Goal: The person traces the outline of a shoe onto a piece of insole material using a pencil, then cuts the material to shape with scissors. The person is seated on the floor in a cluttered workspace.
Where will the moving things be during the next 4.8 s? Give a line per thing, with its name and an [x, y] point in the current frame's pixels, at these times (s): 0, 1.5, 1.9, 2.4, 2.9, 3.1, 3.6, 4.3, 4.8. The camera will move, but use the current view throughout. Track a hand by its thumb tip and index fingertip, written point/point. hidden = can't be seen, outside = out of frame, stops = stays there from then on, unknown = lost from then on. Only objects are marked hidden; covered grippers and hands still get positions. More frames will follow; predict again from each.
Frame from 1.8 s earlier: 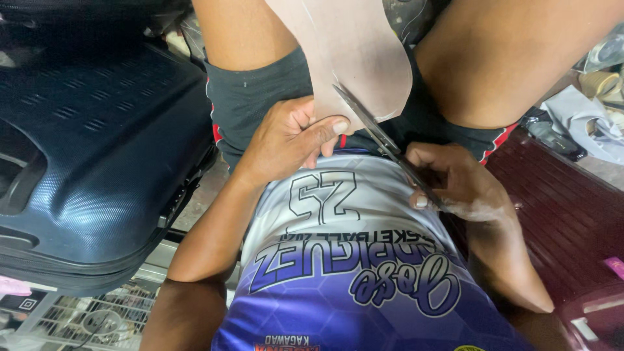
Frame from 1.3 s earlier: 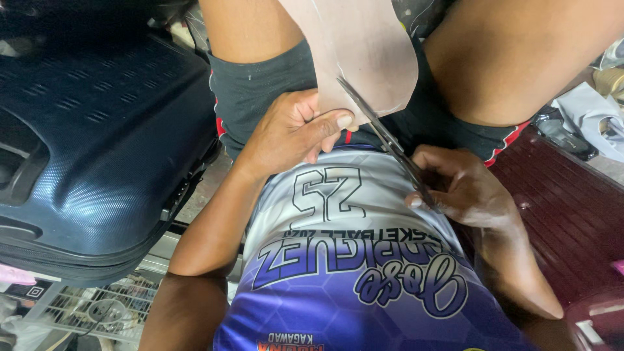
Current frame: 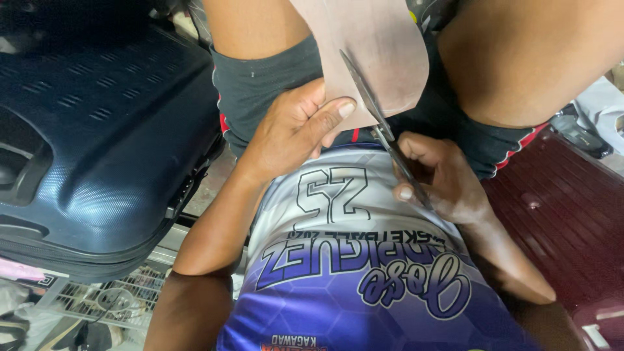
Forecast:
beige insole material sheet: [372, 51] [376, 46] [379, 39] [380, 38] [374, 35] stops
large metal scissors: [384, 130] [385, 122] [385, 118] [384, 118] [379, 120] [377, 122] [378, 118] [377, 110] [374, 114]
left hand: [348, 102]/[359, 104] [349, 79]/[362, 65] [356, 84]/[367, 70] [356, 85]/[367, 76] [331, 61]/[335, 78] [333, 61]/[338, 73] [335, 58]/[341, 64] [336, 57]/[345, 55] [328, 46]/[327, 71]
right hand: [393, 193]/[413, 178] [382, 185]/[405, 175] [385, 178]/[394, 166] [378, 183]/[402, 172] [367, 181]/[399, 173] [369, 182]/[394, 168] [370, 177]/[396, 167] [372, 170]/[391, 163] [361, 170]/[391, 165]

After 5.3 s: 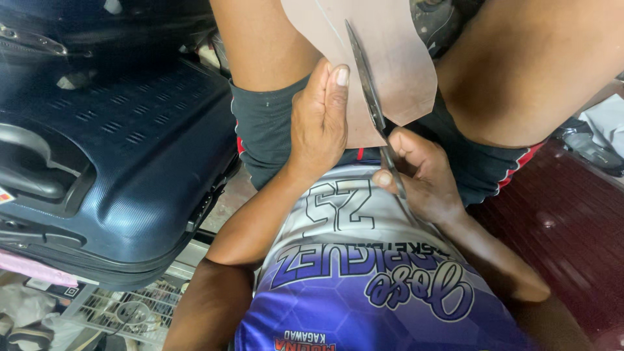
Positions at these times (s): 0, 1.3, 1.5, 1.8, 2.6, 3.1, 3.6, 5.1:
beige insole material sheet: [375, 54] [365, 53] [365, 53] [371, 53] [347, 50] [347, 75] [326, 56] outside
large metal scissors: [380, 125] [427, 170] [425, 168] [402, 156] [386, 169] [407, 222] [432, 193] outside
left hand: [341, 69]/[353, 65] [329, 67]/[332, 92] [332, 69]/[334, 94] [335, 70]/[338, 96] [330, 101]/[327, 129] [328, 146]/[324, 169] [290, 139]/[306, 120] [348, 122]/[345, 127]
right hand: [373, 175]/[394, 172] [483, 218]/[454, 222] [471, 206]/[445, 216] [431, 200]/[414, 204] [400, 233]/[406, 221] [419, 283]/[435, 253] [515, 266]/[466, 222] outside

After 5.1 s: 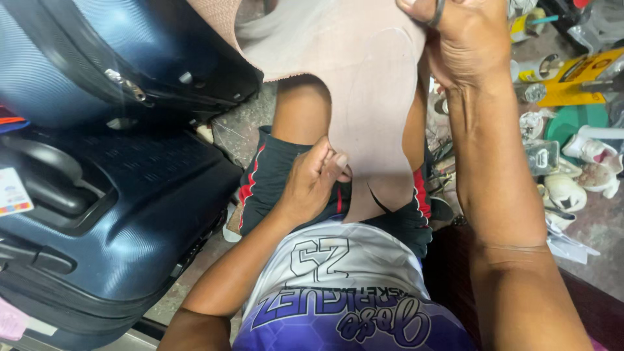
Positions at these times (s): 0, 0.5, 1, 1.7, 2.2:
beige insole material sheet: [366, 73] [402, 117] [398, 134] stops
large metal scissors: [436, 12] hidden hidden [437, 243] [405, 216]
left hand: [344, 157]/[340, 162] [381, 174]/[366, 170] [382, 176]/[375, 177] [378, 170]/[364, 187] [377, 173]/[361, 194]

